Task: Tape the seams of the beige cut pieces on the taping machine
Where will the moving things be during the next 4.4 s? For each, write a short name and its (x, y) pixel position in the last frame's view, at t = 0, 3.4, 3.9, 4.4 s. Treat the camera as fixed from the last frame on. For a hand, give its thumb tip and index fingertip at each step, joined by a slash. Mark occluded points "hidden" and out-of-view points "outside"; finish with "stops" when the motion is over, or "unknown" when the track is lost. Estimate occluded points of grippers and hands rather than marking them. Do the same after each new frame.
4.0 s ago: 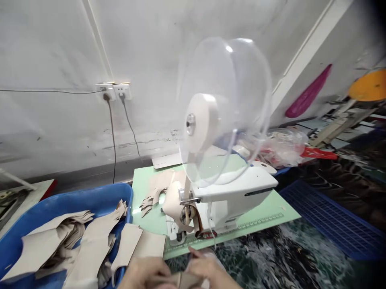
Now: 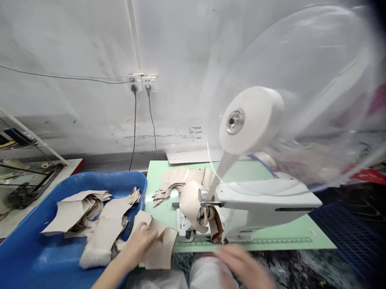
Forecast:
beige cut piece: (191, 202) (179, 166) (186, 175) (186, 175)
beige cut piece: (154, 241) (195, 201) stops
beige cut piece: hidden (144, 211) (153, 237) (173, 265)
left hand: (155, 238)/(158, 243) (162, 157)/(161, 161) (151, 226)/(154, 215) (172, 274)/(171, 283)
right hand: (206, 273)/(196, 251) (197, 162)/(198, 164) unknown

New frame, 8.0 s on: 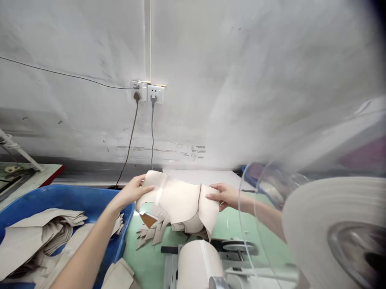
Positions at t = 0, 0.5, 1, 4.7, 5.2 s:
beige cut piece: (181, 200) (183, 211) (183, 211) hidden hidden
beige cut piece: (199, 263) (199, 263) (199, 263) (178, 195) (182, 211)
beige cut piece: (121, 276) (121, 276) outside (194, 275) (194, 275)
beige cut piece: hidden hidden hidden (118, 287) outside
left hand: (158, 188)/(158, 181) (131, 279)/(138, 259) outside (154, 179)/(154, 184) (129, 288)/(135, 268)

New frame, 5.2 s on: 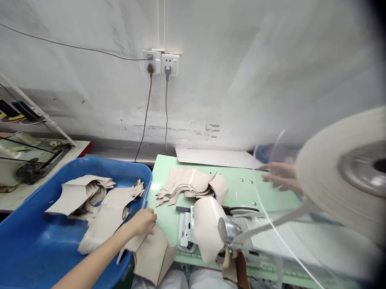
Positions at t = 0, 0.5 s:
beige cut piece: (151, 251) outside
left hand: (153, 230)/(157, 218) (156, 269)/(156, 268)

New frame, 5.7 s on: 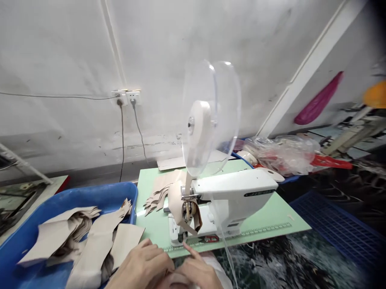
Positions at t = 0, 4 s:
beige cut piece: (172, 281) (175, 197)
beige cut piece: (127, 242) (134, 242)
left hand: (172, 273)/(168, 281) (138, 245)/(140, 250)
right hand: (170, 278)/(171, 272) (155, 261)/(154, 232)

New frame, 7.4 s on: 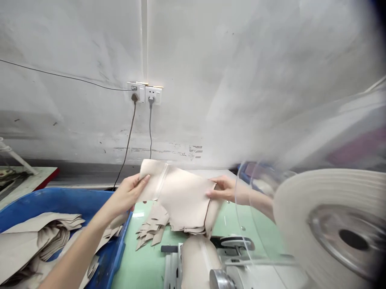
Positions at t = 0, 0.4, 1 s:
beige cut piece: (180, 195) (188, 207) (185, 209)
left hand: (155, 176)/(153, 183) (173, 198)/(163, 194) (164, 213)/(161, 209)
right hand: (210, 190)/(204, 188) (221, 207)/(217, 200) unknown

